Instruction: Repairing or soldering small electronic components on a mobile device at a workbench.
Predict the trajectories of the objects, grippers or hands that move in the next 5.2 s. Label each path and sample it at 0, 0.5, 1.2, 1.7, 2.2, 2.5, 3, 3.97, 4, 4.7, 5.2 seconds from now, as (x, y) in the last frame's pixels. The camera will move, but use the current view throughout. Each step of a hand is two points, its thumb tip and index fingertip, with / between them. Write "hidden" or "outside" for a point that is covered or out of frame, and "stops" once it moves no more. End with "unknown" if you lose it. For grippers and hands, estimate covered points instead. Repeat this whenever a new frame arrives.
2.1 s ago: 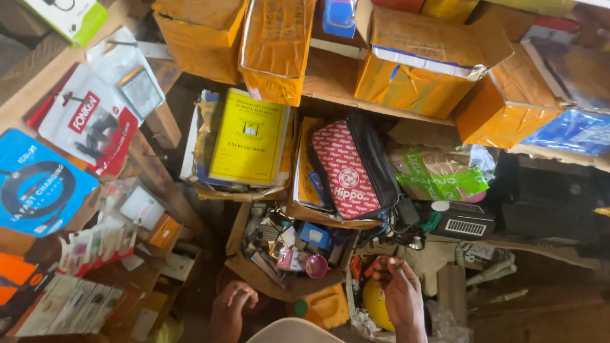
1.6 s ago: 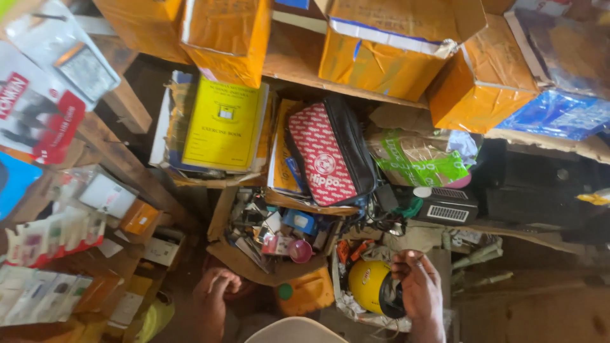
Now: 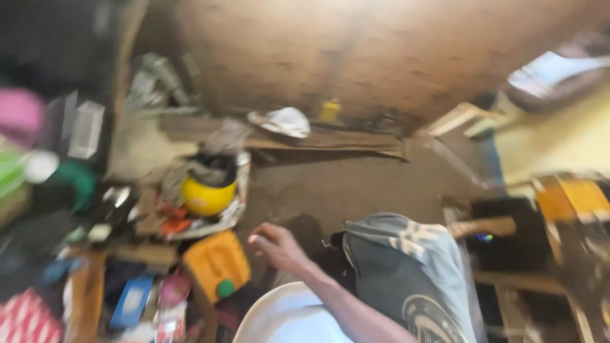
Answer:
right hand: (253, 238)/(250, 238) (263, 223)/(259, 224) (285, 193)/(283, 196) (275, 208)/(273, 211) (284, 206)/(282, 210) (277, 209)/(276, 212) (260, 220)/(257, 223) (237, 233)/(234, 235) (235, 234)/(232, 237) (234, 239)/(231, 242) (248, 235)/(246, 238)

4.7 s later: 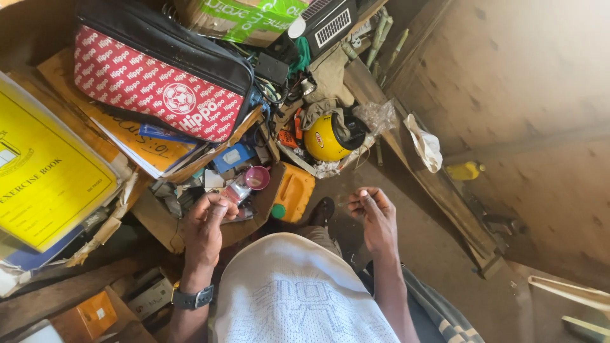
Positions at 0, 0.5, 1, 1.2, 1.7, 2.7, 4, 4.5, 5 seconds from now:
left hand: (223, 202)/(231, 208) (236, 201)/(243, 209) (218, 213)/(227, 219) (207, 220)/(218, 227) (211, 218)/(228, 224) (222, 205)/(236, 214) (250, 186)/(262, 197) (249, 186)/(259, 197) (243, 184)/(254, 196)
right hand: (363, 192)/(358, 192) (375, 199)/(369, 200) (369, 194)/(363, 195) (362, 193)/(356, 194) (373, 195)/(367, 196) (389, 186)/(385, 189) (425, 191)/(419, 191) (422, 191)/(416, 192) (417, 183)/(412, 184)

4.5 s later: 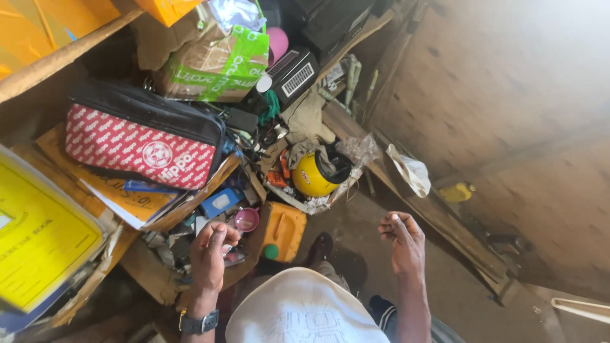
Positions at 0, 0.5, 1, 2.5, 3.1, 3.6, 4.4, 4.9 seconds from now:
left hand: (222, 228)/(234, 237) (214, 226)/(227, 237) (261, 199)/(271, 211) (257, 194)/(267, 204) (259, 194)/(269, 205) (249, 194)/(258, 204) (240, 201)/(251, 211) (270, 180)/(278, 192)
right hand: (393, 216)/(388, 217) (387, 209)/(383, 210) (421, 201)/(416, 202) (407, 181)/(401, 184) (415, 194)/(410, 195) (414, 194)/(409, 196) (410, 196)/(405, 198) (436, 208)/(430, 209)

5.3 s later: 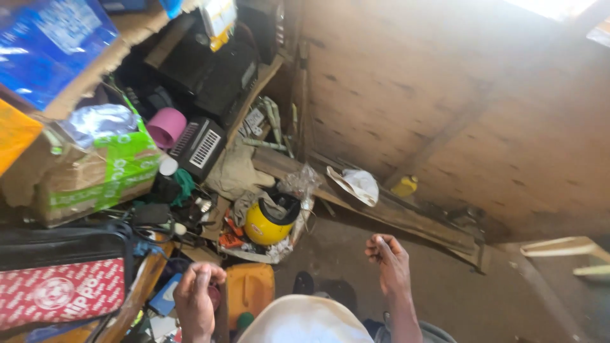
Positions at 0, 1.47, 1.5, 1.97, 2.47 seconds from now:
left hand: (206, 269)/(219, 275) (262, 135)/(252, 136) (262, 130)/(246, 125) (184, 84)/(171, 93) (188, 117)/(177, 118)
right hand: (377, 239)/(374, 241) (330, 150)/(328, 154) (329, 149)/(326, 152) (324, 165)/(319, 163) (332, 134)/(327, 138)

